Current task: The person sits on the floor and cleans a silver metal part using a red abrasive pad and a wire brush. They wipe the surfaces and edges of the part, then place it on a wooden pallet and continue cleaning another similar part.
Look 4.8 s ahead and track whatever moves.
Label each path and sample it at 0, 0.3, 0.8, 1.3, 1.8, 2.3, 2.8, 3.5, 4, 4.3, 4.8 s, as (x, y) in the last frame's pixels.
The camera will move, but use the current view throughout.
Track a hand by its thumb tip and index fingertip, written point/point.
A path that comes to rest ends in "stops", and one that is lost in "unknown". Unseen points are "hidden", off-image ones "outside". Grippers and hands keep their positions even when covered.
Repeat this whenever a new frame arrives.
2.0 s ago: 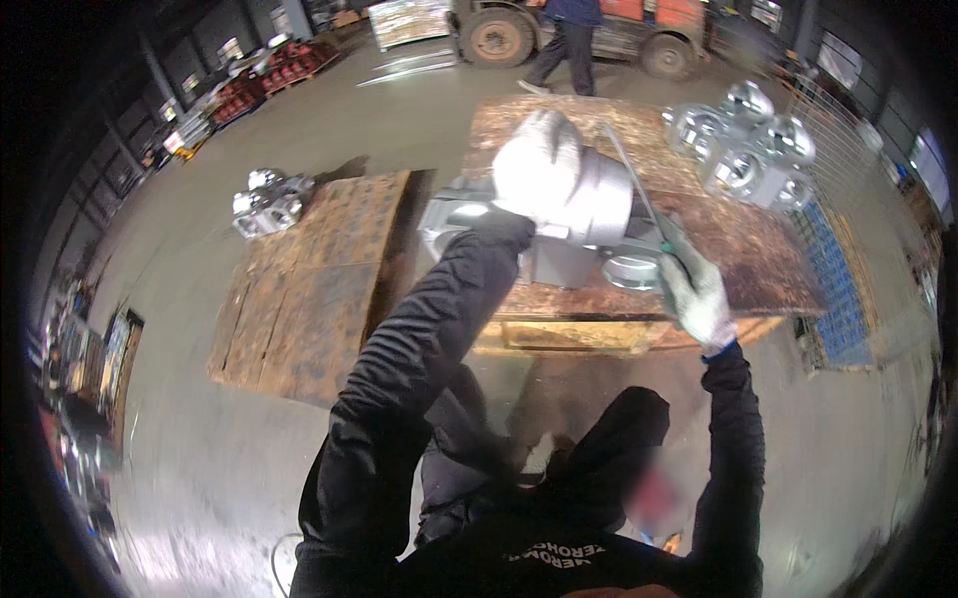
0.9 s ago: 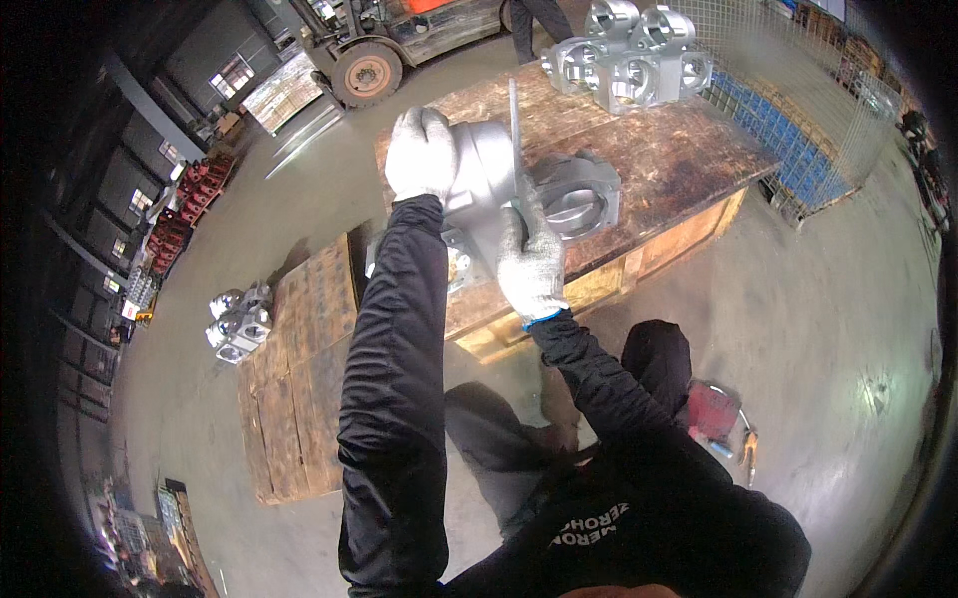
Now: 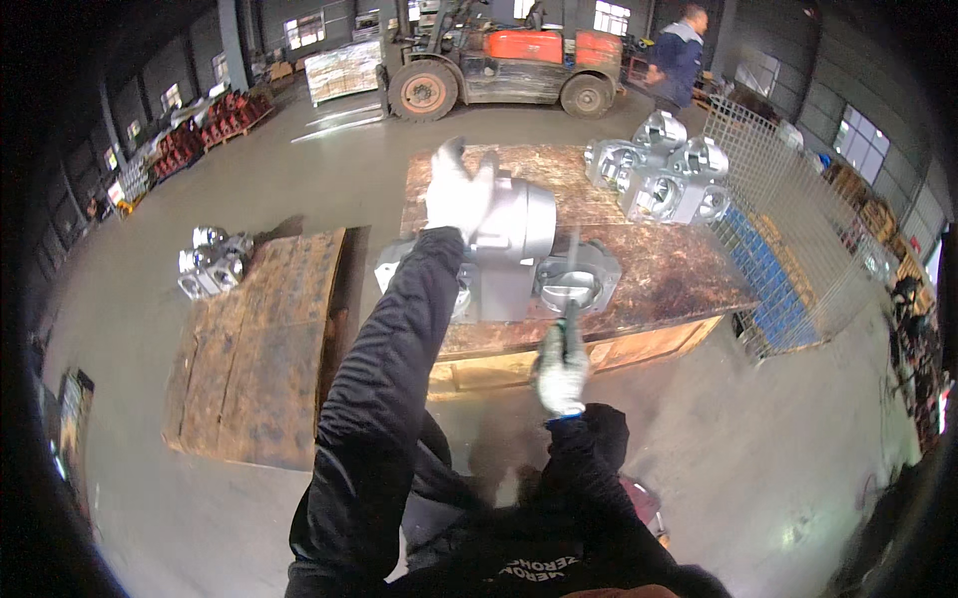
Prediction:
large silver metal housing: (498, 266) (514, 275) (486, 302) (483, 301) (497, 300) (481, 294) (486, 298) (475, 279) (471, 270) (507, 268) (514, 272)
metal file with green and black handle: (572, 284) (619, 216) (529, 276) (510, 287) (500, 288) (518, 301) (505, 300) (497, 242) (505, 200) (500, 193) (493, 215)
left hand: (491, 166)/(466, 155) (481, 223)/(481, 223) (503, 383)/(487, 349) (502, 390)/(500, 373) (508, 374)/(498, 340) (502, 375)/(490, 340) (504, 373)/(495, 339) (506, 274)/(515, 280) (498, 220)/(502, 221) (478, 224)/(477, 221) (376, 256)/(405, 261)
right hand: (553, 330)/(568, 306) (613, 270)/(620, 250) (583, 266)/(569, 246) (546, 274)/(537, 263) (554, 280)/(541, 263) (561, 304)/(553, 273) (566, 285)/(550, 268) (559, 245)/(546, 229) (543, 197)/(526, 177) (546, 194)/(523, 173) (551, 222)/(537, 206)

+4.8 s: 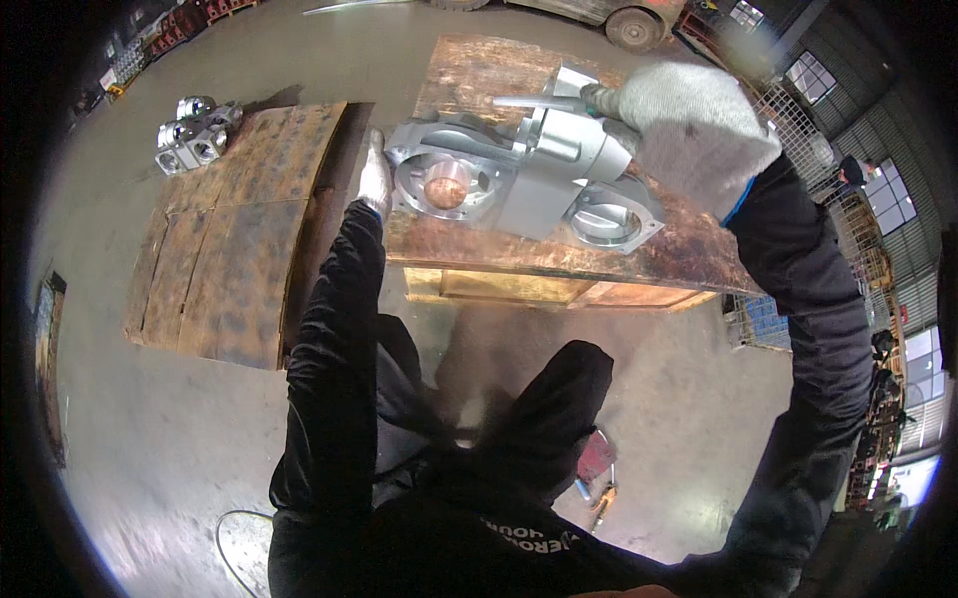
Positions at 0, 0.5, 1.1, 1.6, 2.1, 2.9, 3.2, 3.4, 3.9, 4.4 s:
large silver metal housing: (531, 176) (523, 186) (525, 194) (526, 195) (522, 193) (521, 199) (518, 202) (519, 199) (523, 194) (524, 203)
metal file with green and black handle: (563, 105) (599, 172) (589, 187) (590, 213) (557, 209) (534, 234) (519, 237) (500, 220) (448, 217) (535, 295)
left hand: (374, 129)/(406, 139) (376, 212)/(384, 202) (403, 220)/(396, 210) (396, 220)/(380, 206) (385, 221)/(370, 210) (375, 225)/(372, 204) (378, 226)/(373, 207) (378, 224)/(381, 208) (391, 223)/(372, 212) (383, 224)/(386, 208)
right hand: (638, 138)/(623, 113) (671, 211)/(637, 175) (654, 257)/(650, 238) (631, 282)/(617, 248) (589, 277)/(576, 248) (529, 290)/(542, 264) (516, 297)/(528, 273) (502, 294)/(510, 262) (463, 289)/(469, 264) (521, 350)/(530, 325)

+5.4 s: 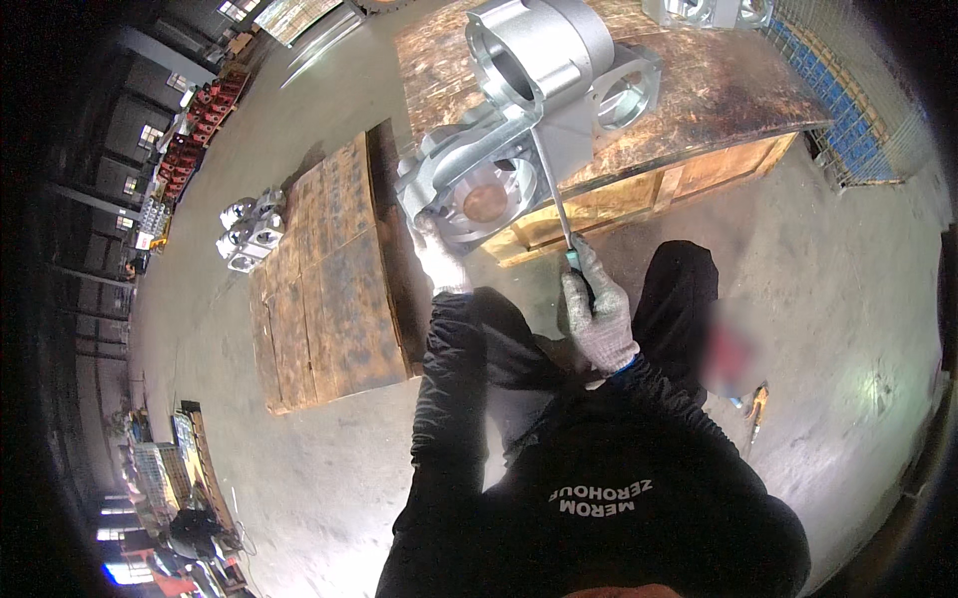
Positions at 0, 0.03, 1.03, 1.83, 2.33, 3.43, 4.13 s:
large silver metal housing: (536, 132) (533, 131) (522, 134) (520, 127) (520, 127) (510, 130) (506, 133)
metal file with green and black handle: (560, 212) (558, 212) (506, 162) (462, 188) (566, 117) (562, 129) (559, 144)
left hand: (420, 214)/(428, 203) (416, 217)/(425, 205) (433, 209)/(430, 202) (449, 201)/(426, 194) (444, 202)/(432, 195) (532, 112)/(570, 134) (519, 116)/(561, 142)
right hand: (574, 279)/(577, 239) (573, 279)/(575, 239) (548, 218)/(532, 184) (517, 230)/(499, 191) (621, 135)/(608, 119) (624, 148)/(601, 124) (626, 170)/(584, 141)

